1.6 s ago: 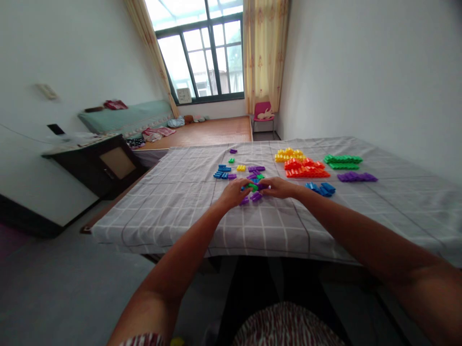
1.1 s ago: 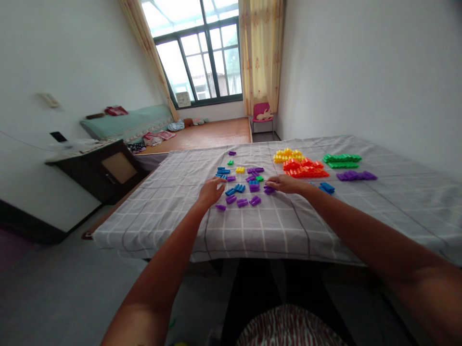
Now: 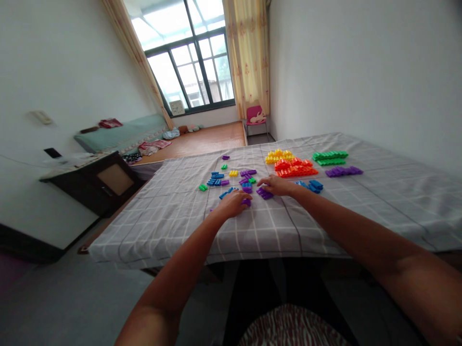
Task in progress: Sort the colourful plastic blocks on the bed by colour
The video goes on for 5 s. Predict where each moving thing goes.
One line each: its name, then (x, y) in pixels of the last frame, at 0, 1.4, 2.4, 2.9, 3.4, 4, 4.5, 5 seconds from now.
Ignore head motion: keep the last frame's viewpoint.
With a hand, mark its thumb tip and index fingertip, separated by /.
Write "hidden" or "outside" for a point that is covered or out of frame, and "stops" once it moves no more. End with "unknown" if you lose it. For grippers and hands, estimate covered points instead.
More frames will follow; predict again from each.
purple block: (263, 185) (355, 145) (367, 165) (366, 170) stops
purple block: (247, 203) (263, 176) (345, 164) hidden hidden hidden hidden hidden
purple block: (265, 194) (265, 194) (265, 194) (265, 194) (265, 194) (268, 202) (262, 202) (310, 176)
purple block: (236, 204) (236, 204) (236, 204) (236, 204) (236, 204) (235, 205) (243, 206) (291, 178)
left hand: (247, 205)/(253, 201) (267, 181)/(267, 174) (350, 168)/(347, 162) (321, 164)/(320, 161) (217, 192)/(218, 191) (229, 208)/(241, 204) (244, 212)/(248, 203) (294, 184)/(290, 178)
right hand: (264, 188)/(258, 187) (346, 153)/(342, 144) (363, 168)/(354, 161) (370, 168)/(362, 161) (377, 162)/(372, 160) (271, 206)/(257, 205) (266, 208)/(257, 200) (313, 183)/(304, 175)

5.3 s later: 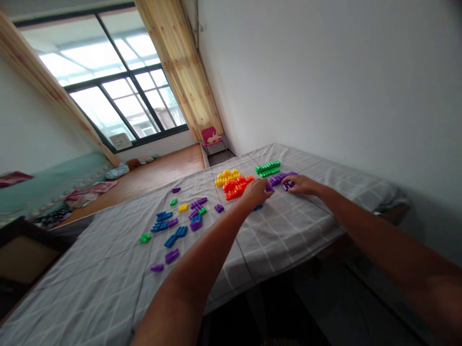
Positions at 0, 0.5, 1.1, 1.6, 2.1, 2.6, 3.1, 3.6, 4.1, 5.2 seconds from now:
purple block: (269, 189) (278, 188) (277, 188) (279, 185) (280, 189) (280, 189) (280, 189) (280, 189) (280, 189) hidden
purple block: (172, 256) (172, 256) (172, 256) (172, 256) (172, 256) (172, 256) (172, 256) (172, 260) (188, 255) (284, 181)
purple block: (196, 225) (196, 225) (196, 225) (196, 225) (196, 225) (196, 225) (196, 230) (195, 247) (208, 241) (292, 179)
left hand: (272, 193)/(269, 188) (277, 193)/(276, 188) (274, 192)/(277, 189) (280, 189)/(279, 186) (229, 194)/(230, 193) (180, 232)/(183, 228) (170, 234)/(175, 234) (162, 270)/(179, 258) (184, 266)/(191, 256) (282, 188)/(283, 182)
right hand: (289, 190)/(281, 184) (288, 190)/(285, 185) (291, 188)/(287, 186) (291, 186)/(287, 184) (296, 180)/(295, 181) (265, 188)/(261, 184) (196, 236)/(191, 233) (190, 257)/(192, 246) (212, 247)/(202, 243) (295, 183)/(291, 179)

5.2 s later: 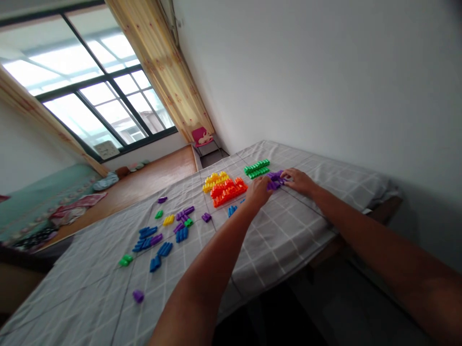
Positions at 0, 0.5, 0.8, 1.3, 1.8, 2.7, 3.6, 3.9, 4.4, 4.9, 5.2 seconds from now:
purple block: (206, 217) (206, 217) (206, 217) (206, 217) (203, 220) (241, 186) (285, 178) (285, 177) hidden hidden hidden
purple block: (179, 228) (179, 228) (179, 228) (179, 228) (176, 234) (174, 227) (277, 179) (279, 179) hidden hidden hidden
left hand: (271, 191)/(272, 184) (274, 189)/(270, 183) (267, 192)/(267, 187) (173, 230)/(179, 225) (171, 241)/(183, 233) (176, 228)/(173, 226) (280, 182)/(275, 179) (281, 182)/(276, 180) (249, 191)/(247, 190) (168, 232)/(176, 224) (177, 234)/(185, 224)
right hand: (285, 184)/(281, 180) (282, 184)/(281, 181) (292, 181)/(284, 178) (264, 182)/(260, 178) (195, 228)/(195, 220) (245, 192)/(238, 186) (292, 180)/(284, 179) (291, 179)/(284, 177) (297, 177)/(289, 175) (252, 179)/(248, 175) (190, 212)/(186, 207)

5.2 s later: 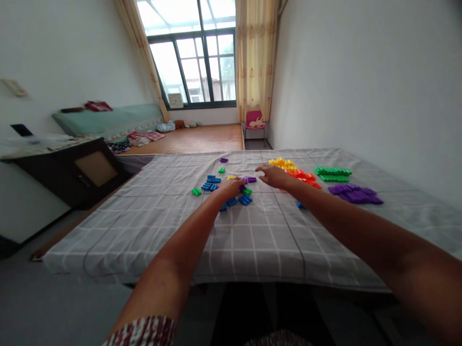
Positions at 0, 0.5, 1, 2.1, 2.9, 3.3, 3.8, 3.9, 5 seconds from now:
purple block: (242, 188) (229, 191) (231, 192) (258, 175) (341, 193) (340, 195) hidden hidden hidden
purple block: (252, 180) (251, 185) (249, 191) (372, 183) (375, 194) (378, 195) hidden hidden hidden
purple block: (245, 181) (245, 181) (245, 181) (245, 181) (245, 181) (245, 181) (245, 181) (245, 181) (254, 180)
left hand: (238, 191)/(245, 186) (227, 195)/(232, 191) (227, 194)/(233, 190) (258, 180)/(259, 176) (337, 199)/(338, 194) (344, 197)/(338, 189) (233, 178)/(233, 176) (213, 182)/(215, 181) (226, 191)/(230, 186)
right hand: (261, 178)/(256, 172) (254, 189)/(248, 185) (249, 196)/(246, 194) (366, 188)/(364, 179) (378, 193)/(372, 193) (386, 192)/(376, 195) (402, 186)/(391, 183) (367, 174)/(359, 169) (259, 185)/(251, 177)

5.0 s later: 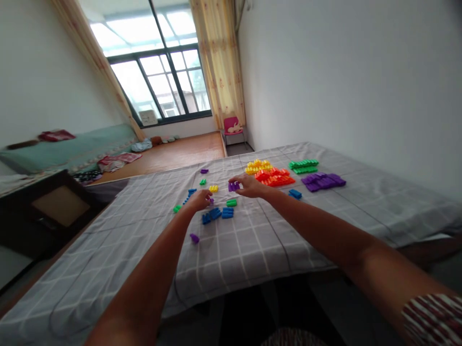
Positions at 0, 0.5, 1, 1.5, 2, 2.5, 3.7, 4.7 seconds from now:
purple block: (234, 186) (333, 161) (335, 176) (338, 177) hidden hidden hidden hidden
purple block: (211, 201) (213, 198) (263, 190) (317, 181) hidden hidden hidden hidden
purple block: (204, 171) (204, 171) (204, 171) (204, 171) (204, 171) (204, 171) (204, 173) (227, 183)
small purple block: (194, 238) (194, 238) (194, 238) (194, 238) (195, 239) (196, 239) (200, 218) (200, 218)
right hand: (239, 191)/(230, 184) (329, 169)/(322, 161) (342, 181)/(329, 173) (348, 174)/(341, 166) (359, 174)/(352, 170) (303, 170)/(296, 165) (202, 175)/(201, 171) (228, 187)/(224, 185)

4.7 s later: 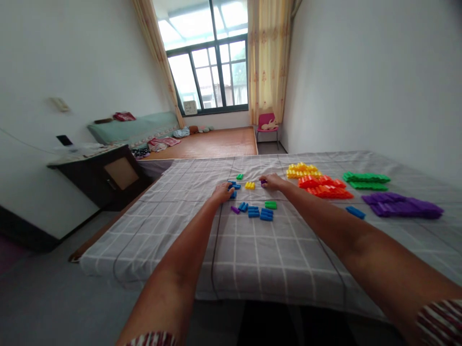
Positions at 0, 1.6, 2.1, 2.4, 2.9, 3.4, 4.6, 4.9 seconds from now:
purple block: (263, 181) (399, 194) hidden hidden hidden hidden hidden hidden
blue block: (253, 211) (253, 211) (253, 211) (254, 213) (254, 216) (267, 206) (311, 209) (315, 210)
blue block: (266, 214) (266, 214) (266, 214) (266, 214) (271, 219) (314, 214) (357, 210) (360, 211)
left hand: (235, 189)/(235, 186) (262, 190)/(262, 190) (238, 201)/(241, 201) (246, 216)/(256, 212) (251, 220)/(260, 212) (267, 213)/(268, 205) (313, 217)/(311, 205) (320, 220)/(316, 200)
right hand: (265, 185)/(260, 182) (411, 207)/(389, 194) (310, 202)/(299, 198) (270, 222)/(259, 212) (276, 226)/(265, 215) (321, 222)/(304, 213) (367, 217)/(346, 204) (358, 222)/(343, 203)

